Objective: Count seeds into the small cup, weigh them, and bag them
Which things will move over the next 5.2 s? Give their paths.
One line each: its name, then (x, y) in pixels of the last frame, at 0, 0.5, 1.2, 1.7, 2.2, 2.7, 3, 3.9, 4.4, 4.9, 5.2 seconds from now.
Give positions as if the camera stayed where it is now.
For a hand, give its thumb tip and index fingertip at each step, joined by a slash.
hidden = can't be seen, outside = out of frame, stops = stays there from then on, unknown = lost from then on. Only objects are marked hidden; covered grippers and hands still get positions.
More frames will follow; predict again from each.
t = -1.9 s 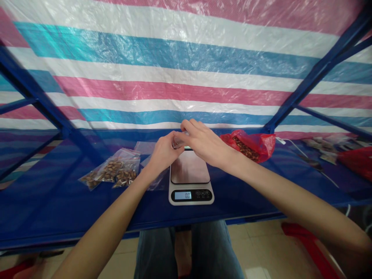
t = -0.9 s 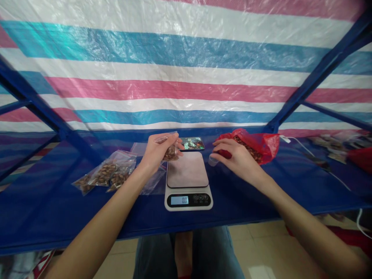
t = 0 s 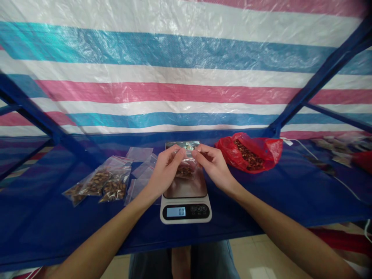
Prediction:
small zip bag of seeds: (185, 165) (187, 165) (191, 169) (185, 165) (157, 147) (116, 161) (119, 160) (128, 158) stops
left hand: (189, 151)/(188, 157) (183, 146)/(185, 157) (193, 156)/(193, 163) (183, 147)/(187, 150) (149, 127)/(153, 134) (118, 152)/(118, 139) (147, 143)/(153, 141) (159, 157)/(166, 161) stops
right hand: (191, 150)/(197, 162) (193, 149)/(198, 158) (190, 155)/(195, 164) (191, 155)/(194, 157) (207, 137)/(212, 148) (242, 147)/(240, 149) (241, 149)/(231, 148) (241, 147)/(232, 148) (244, 140)/(237, 139) (216, 161)/(213, 163) (213, 164)/(211, 164)

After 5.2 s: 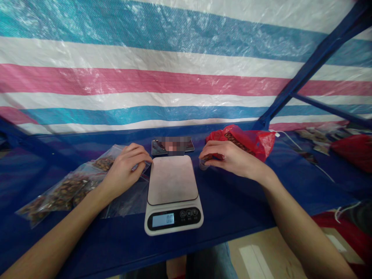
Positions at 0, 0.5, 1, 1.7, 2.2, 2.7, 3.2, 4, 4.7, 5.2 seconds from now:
left hand: (145, 158)/(153, 164) (136, 155)/(141, 164) stops
right hand: (204, 163)/(201, 163) (206, 158)/(205, 159) (234, 150)/(221, 141) (237, 145)/(225, 144) (237, 135)/(231, 134) (209, 157)/(205, 160) (209, 157)/(204, 160) (239, 150)/(224, 141) (236, 132)/(232, 132) (205, 160)/(202, 164)

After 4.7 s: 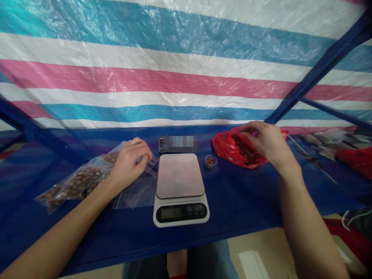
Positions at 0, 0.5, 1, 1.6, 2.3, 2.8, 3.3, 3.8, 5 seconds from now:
right hand: (242, 133)/(238, 133) (212, 158)/(209, 162) (212, 158)/(210, 160) (244, 153)/(228, 142) (240, 134)/(238, 134) (211, 153)/(211, 154) (209, 158)/(207, 157) (222, 166)/(226, 166) (209, 157)/(210, 158)

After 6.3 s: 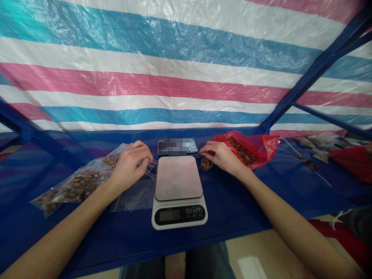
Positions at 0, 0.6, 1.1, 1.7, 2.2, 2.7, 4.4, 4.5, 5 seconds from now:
right hand: (201, 153)/(199, 155) (206, 152)/(206, 151) (227, 139)/(229, 144) (239, 149)/(225, 146) (238, 138)/(235, 139) (210, 161)/(205, 162) unknown

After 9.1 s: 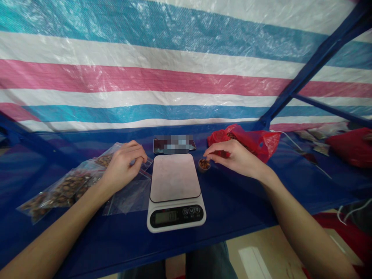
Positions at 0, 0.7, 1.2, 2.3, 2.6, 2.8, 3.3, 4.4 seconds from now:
small clear plastic cup: (204, 164) (204, 166) (205, 167) (205, 166) (205, 155) (191, 161) (178, 169) (178, 169)
left hand: (142, 154)/(145, 165) (143, 154)/(145, 165) (142, 154)/(145, 165) (141, 154)/(144, 165) (141, 155)/(144, 165) (141, 155)/(145, 166) (139, 155)/(143, 165) (135, 154)/(139, 163)
right hand: (208, 157)/(204, 160) (205, 166)/(203, 165) (205, 165)/(202, 166) (205, 175)/(202, 164) (206, 163)/(204, 153) (192, 169)/(189, 157) (196, 148)/(192, 138) (224, 122)/(220, 123)

